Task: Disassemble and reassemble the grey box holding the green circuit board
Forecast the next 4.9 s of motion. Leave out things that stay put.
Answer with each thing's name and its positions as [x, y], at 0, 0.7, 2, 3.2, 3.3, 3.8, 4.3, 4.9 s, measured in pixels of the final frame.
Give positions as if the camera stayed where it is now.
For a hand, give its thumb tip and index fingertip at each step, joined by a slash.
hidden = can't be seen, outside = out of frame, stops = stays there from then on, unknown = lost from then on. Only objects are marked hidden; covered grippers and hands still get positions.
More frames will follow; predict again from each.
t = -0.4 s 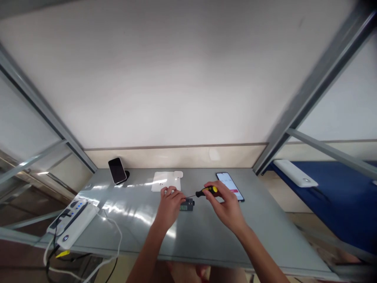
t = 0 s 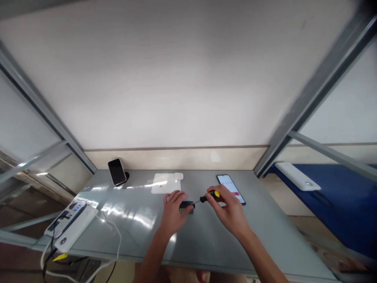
black and yellow screwdriver: [209, 197] [207, 196] [200, 189] [193, 191] [196, 193] [195, 192] [194, 191] [182, 185]
left hand: [190, 205]/[189, 198] [189, 208]/[187, 202] [190, 206]/[187, 203] [191, 206]/[186, 203] [191, 206]/[186, 203] [191, 205]/[186, 203] [191, 205]/[186, 202] [161, 205]/[160, 195]
right hand: [208, 195]/[207, 193] [205, 193]/[204, 193] [196, 182]/[194, 188] [194, 184]/[190, 186] [194, 188]/[194, 190] [192, 185]/[193, 189] [193, 185]/[188, 184] [184, 186]/[183, 183]

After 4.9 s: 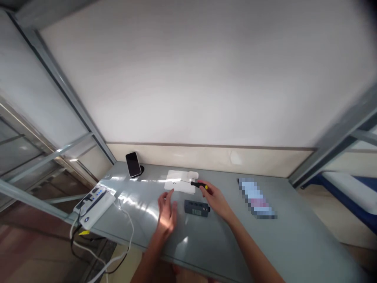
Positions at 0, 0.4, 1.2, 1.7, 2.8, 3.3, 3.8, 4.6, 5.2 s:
black and yellow screwdriver: [197, 184] [193, 184] [207, 182] [206, 185] [204, 186] [204, 186] [205, 184] [213, 190] [205, 194]
left hand: [173, 202]/[173, 191] [171, 200]/[173, 198] [181, 185]/[183, 182] [185, 187]/[185, 182] [184, 185]/[185, 185] [183, 185]/[186, 187] [183, 187]/[187, 189] [189, 189]/[197, 191] [188, 186]/[199, 194]
right hand: [199, 186]/[197, 182] [196, 184]/[194, 182] [214, 183]/[210, 181] [214, 184]/[210, 183] [211, 185]/[208, 184] [210, 185]/[207, 184] [210, 181]/[211, 180] [219, 182]/[216, 179] [209, 189]/[207, 184]

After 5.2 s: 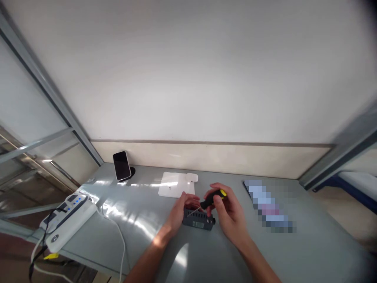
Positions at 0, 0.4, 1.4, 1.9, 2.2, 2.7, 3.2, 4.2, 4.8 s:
black and yellow screwdriver: [209, 201] [207, 204] [188, 196] [187, 197] [185, 195] [190, 189] [217, 173] [218, 172] [216, 170]
grey vented box: [197, 219] [197, 220] [199, 222] [198, 222] [197, 224] [204, 219] [212, 214] stops
left hand: [186, 190]/[199, 200] [187, 191]/[197, 206] [192, 199]/[193, 200] [190, 197]/[188, 195] [190, 196]/[189, 201] [196, 213]/[188, 207] [214, 201]/[216, 203] [213, 196]/[216, 204] [212, 198]/[215, 203]
right hand: [214, 195]/[210, 188] [207, 202]/[203, 193] [189, 205]/[187, 206] [181, 203]/[183, 209] [181, 201]/[179, 208] [191, 185]/[181, 196] [221, 164]/[210, 171] [214, 166]/[217, 174] [220, 158]/[212, 171]

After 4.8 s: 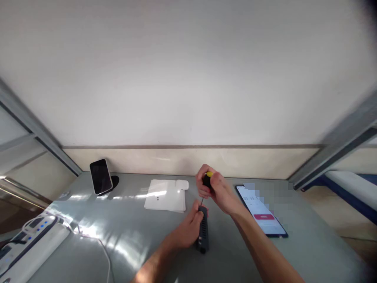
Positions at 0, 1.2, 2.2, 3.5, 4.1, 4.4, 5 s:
black and yellow screwdriver: [206, 182] [209, 182] [241, 179] [285, 182] [274, 183] [275, 181] [285, 184]
grey vented box: [203, 229] [203, 231] [206, 234] [208, 241] [208, 251] [208, 256] [201, 250]
left hand: [203, 209]/[206, 215] [204, 208]/[202, 209] [198, 208]/[200, 212] [198, 215]/[199, 209] [194, 236]/[201, 215] [192, 239]/[199, 215] [197, 246]/[206, 219]
right hand: [210, 169]/[201, 184] [203, 168]/[203, 172] [237, 164]/[247, 164] [285, 162]/[307, 165] [277, 166]/[293, 164] [278, 167]/[295, 164] [288, 169]/[309, 166]

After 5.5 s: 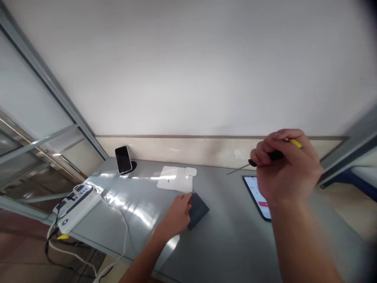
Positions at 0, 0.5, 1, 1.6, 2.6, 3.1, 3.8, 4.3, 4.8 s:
black and yellow screwdriver: [263, 158] [232, 158] [199, 167] [202, 171] [220, 158] [221, 160] [220, 163] [215, 169] [186, 180]
grey vented box: [196, 210] [200, 218] [194, 209] [197, 210] stops
left hand: [188, 206]/[194, 196] [199, 235]/[200, 212] [192, 199]/[198, 204] [167, 185]/[169, 183] [193, 170]/[192, 178] [193, 170]/[192, 175] [190, 174]/[189, 178] [190, 182]/[190, 185] unknown
right hand: [266, 146]/[281, 144] [226, 151]/[233, 147] [201, 151]/[201, 155] [200, 159]/[200, 160] [225, 144]/[229, 145] [229, 145]/[235, 147] [228, 148]/[234, 149] [219, 155]/[226, 155] [178, 173]/[180, 174]

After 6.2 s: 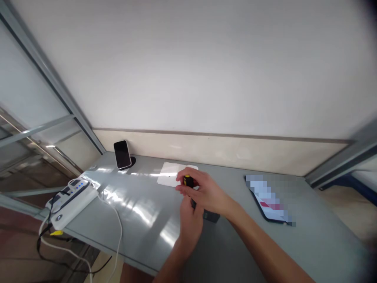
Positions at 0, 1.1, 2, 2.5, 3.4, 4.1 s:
black and yellow screwdriver: [190, 184] [195, 178] [196, 178] [195, 179] [197, 178] [203, 176]
left hand: [205, 199]/[203, 198] [201, 199]/[198, 203] [193, 202]/[196, 203] [194, 199]/[199, 202] [196, 205]/[197, 201] [199, 198]/[199, 202]
right hand: [176, 188]/[178, 185] [185, 176]/[187, 176] [184, 174]/[187, 175] [184, 176]/[186, 177] [186, 174]/[188, 175] [192, 169]/[194, 171]

